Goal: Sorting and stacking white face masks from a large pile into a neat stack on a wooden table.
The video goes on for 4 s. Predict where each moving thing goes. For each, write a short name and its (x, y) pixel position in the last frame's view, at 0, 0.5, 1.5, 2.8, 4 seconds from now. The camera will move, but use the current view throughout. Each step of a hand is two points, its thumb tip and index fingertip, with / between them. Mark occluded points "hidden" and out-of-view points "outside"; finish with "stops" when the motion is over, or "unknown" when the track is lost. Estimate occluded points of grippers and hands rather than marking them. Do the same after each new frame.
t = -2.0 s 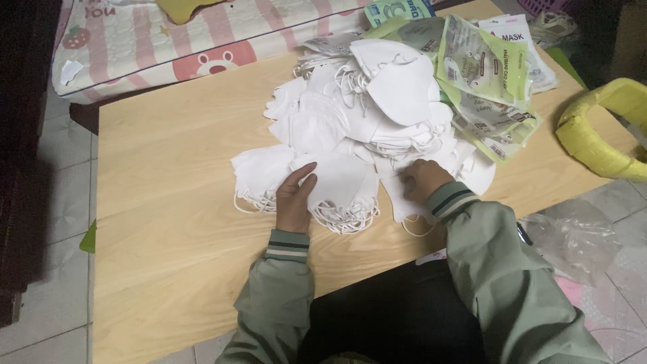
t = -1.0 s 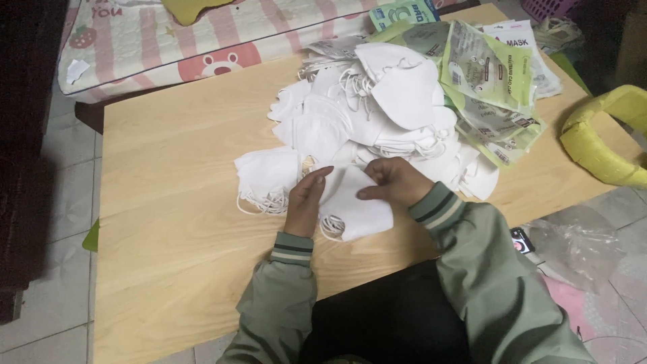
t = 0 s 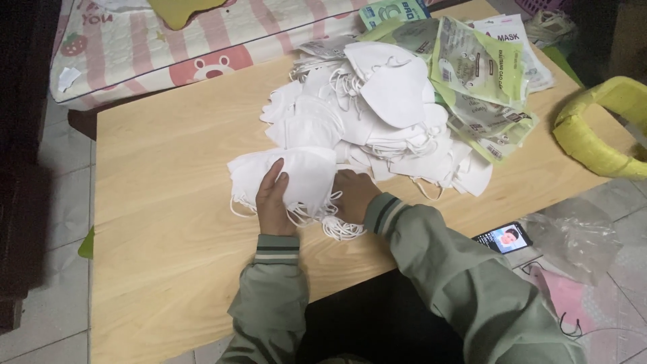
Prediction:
stack of white face masks: (306, 180) (316, 183) (327, 185) (327, 186) (326, 196)
small bunch of white face masks: (344, 214) (375, 201) (382, 218) stops
white face mask: hidden hidden hidden (391, 201) (331, 189)
left hand: (283, 175)/(276, 161) (289, 176)/(283, 163) (306, 179)/(302, 163) (307, 180)/(305, 165) (318, 184)/(303, 174)
right hand: (332, 207)/(330, 190) (395, 205)/(377, 193) (390, 195)/(386, 176) (396, 193)/(394, 180) (332, 184)/(338, 171)

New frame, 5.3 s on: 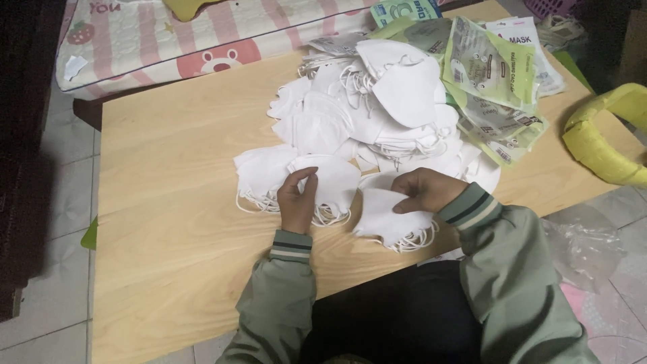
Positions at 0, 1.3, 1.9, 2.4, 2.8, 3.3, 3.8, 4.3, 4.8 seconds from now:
stack of white face masks: (332, 187) (338, 189) (339, 189) (338, 193) (341, 207) (345, 196) (340, 191) (333, 196) (342, 206)
white face mask: (389, 213) (340, 185) hidden hidden hidden hidden hidden hidden hidden
white face mask: hidden (399, 204) (401, 201) (395, 206) (352, 195) (347, 189) hidden hidden hidden
white face mask: hidden hidden hidden hidden hidden hidden (397, 201) (377, 210) (349, 198)
left hand: (314, 176)/(315, 168) (321, 182)/(320, 169) (321, 181)/(320, 171) (324, 181)/(326, 172) (332, 182)/(327, 178) (328, 184)/(309, 165) (322, 182)/(324, 175) (329, 182)/(332, 178) (337, 186)/(330, 178)
right hand: (398, 210)/(390, 197) (402, 200)/(399, 179) (414, 192)/(412, 181) (398, 187)/(396, 180) (361, 178)/(361, 172) (378, 173)/(381, 163) (403, 201)/(402, 184) (379, 203)/(377, 190) (348, 192)/(351, 180)

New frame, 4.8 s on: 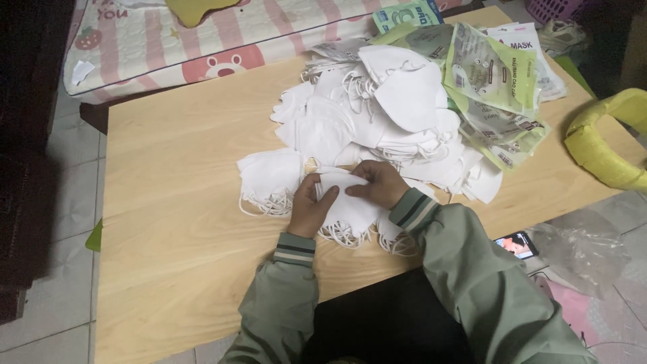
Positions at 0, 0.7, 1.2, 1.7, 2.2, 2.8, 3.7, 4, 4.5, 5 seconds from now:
white face mask: hidden (400, 207) (400, 206) (401, 212) (351, 201) (344, 194) hidden hidden hidden hidden
white face mask: hidden hidden hidden hidden hidden (400, 206) (373, 211) (352, 207) (347, 196) hidden
left hand: (337, 187)/(331, 179) (327, 184)/(328, 173) (326, 185)/(328, 176) (329, 183)/(329, 176) (333, 182)/(333, 181) (325, 179)/(318, 159) (332, 183)/(337, 179) (336, 188)/(338, 185) (331, 182)/(331, 181) (324, 184)/(324, 179)
right hand: (348, 193)/(352, 181) (403, 204)/(402, 186) (406, 199)/(408, 185) (404, 191)/(401, 183) (353, 182)/(353, 178) (402, 199)/(401, 182) (375, 198)/(376, 189) (353, 193)/(356, 184) (399, 203)/(400, 184) (406, 204)/(403, 189)

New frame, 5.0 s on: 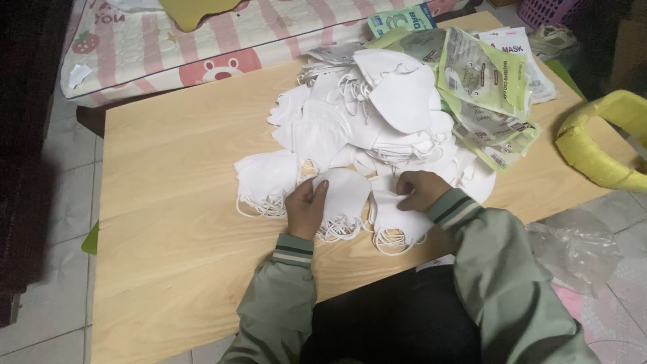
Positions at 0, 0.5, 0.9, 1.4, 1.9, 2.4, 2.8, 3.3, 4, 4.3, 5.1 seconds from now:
stack of white face masks: (342, 200) (329, 211) (340, 214) (340, 200) (335, 195) (337, 200) (332, 209) (339, 213) (331, 193) (332, 193) (336, 196)
small bunch of white face masks: (397, 224) (397, 224) (397, 224) (397, 224) (397, 224) (397, 224) (397, 224) (397, 224) (397, 224) (397, 224) (385, 210)
white face mask: (400, 213) (362, 208) (354, 207) (341, 193) hidden hidden hidden hidden hidden hidden hidden
white face mask: hidden hidden hidden (394, 209) (392, 205) (386, 226) (354, 207) (351, 208) (331, 184) hidden hidden
left hand: (320, 185)/(320, 180) (324, 186)/(334, 185) (328, 188)/(339, 187) (309, 181)/(316, 175) (300, 177)/(306, 172) (316, 183)/(316, 177) (319, 186)/(322, 179) (326, 191)/(328, 184) (291, 174)/(295, 169) (293, 175)/(297, 171) (303, 177)/(306, 174)
right hand: (402, 205)/(399, 190) (363, 205)/(361, 183) (355, 204)/(358, 178) (388, 186)/(388, 171) (398, 201)/(396, 182) (384, 217)/(381, 205) (354, 198)/(356, 189) (351, 196)/(353, 186) (391, 197)/(389, 178) (392, 200)/(393, 188) (400, 193)/(401, 182)

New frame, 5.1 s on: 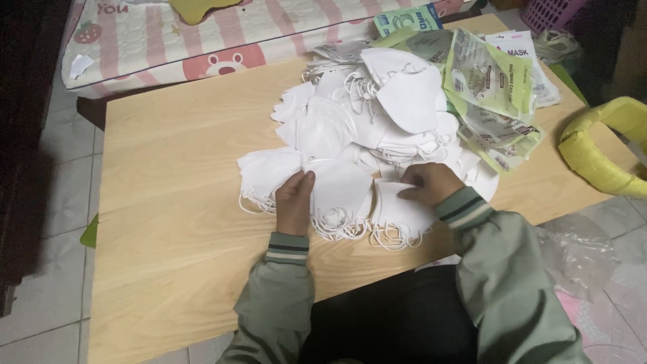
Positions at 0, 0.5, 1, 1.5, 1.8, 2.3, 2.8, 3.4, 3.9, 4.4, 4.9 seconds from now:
stack of white face masks: (340, 195) (339, 199) (335, 211) (341, 207) (333, 199) (340, 212) (340, 208) (339, 210) (342, 203) (330, 191) (339, 196)
small bunch of white face masks: (401, 209) (389, 214) (362, 204) (362, 198) (372, 219) (354, 206) (357, 198) (350, 206) (347, 196) hidden hidden
white face mask: hidden hidden hidden hidden hidden hidden hidden hidden hidden (393, 202) (402, 231)
left hand: (307, 175)/(310, 172) (321, 180)/(322, 176) (327, 186)/(336, 183) (319, 183)/(326, 181) (316, 180)/(322, 177) (320, 184)/(328, 182) (318, 183)/(324, 182) (317, 182)/(324, 179) (319, 184)/(322, 180) (297, 176)/(299, 175) (315, 182)/(311, 168)
right hand: (404, 195)/(404, 184) (400, 197)/(394, 188) (367, 188)/(365, 180) (371, 180)/(371, 169) (374, 207)/(371, 189) (358, 190)/(359, 180) (372, 178)/(372, 169) (351, 188)/(351, 181) (360, 173)/(360, 169) (395, 198)/(398, 180) (403, 217)/(396, 207)

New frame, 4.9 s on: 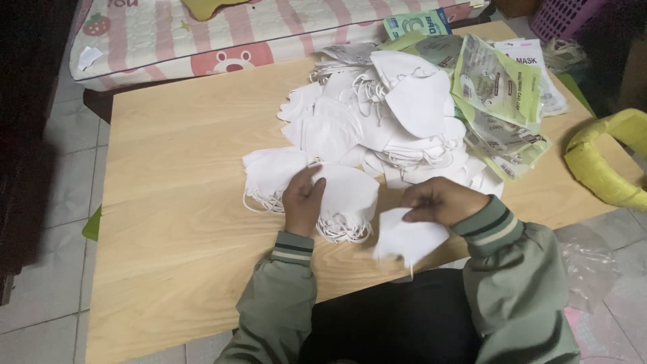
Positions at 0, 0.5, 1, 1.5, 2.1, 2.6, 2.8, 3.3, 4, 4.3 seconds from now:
stack of white face masks: (346, 198) (344, 211) (347, 203) (302, 171) (317, 170) (329, 176) (329, 178) (331, 183) (342, 187) (350, 199)
white face mask: (408, 236) (353, 206) (349, 198) hidden hidden hidden hidden hidden hidden hidden
small bunch of white face masks: hidden hidden hidden (353, 209) (421, 180) (431, 184) (424, 206) stops
white face mask: hidden hidden hidden hidden hidden hidden hidden (381, 168) (353, 185) (356, 192)
left hand: (322, 183)/(319, 168) (335, 185)/(333, 178) (332, 183)/(329, 178) (304, 199)/(275, 160) (291, 160)/(293, 168) (315, 167)/(306, 147) (310, 168)/(305, 158) (308, 170)/(312, 167) (319, 196)/(330, 172) (328, 175)/(331, 169)
right hand: (410, 221)/(403, 210) (353, 191)/(356, 181) (369, 173)/(369, 165) (338, 199)/(351, 164) (397, 183)/(400, 153) (393, 167)/(393, 164) (397, 166)/(395, 165) (393, 165)/(390, 147) (364, 171)/(369, 160) (364, 177)/(369, 168)

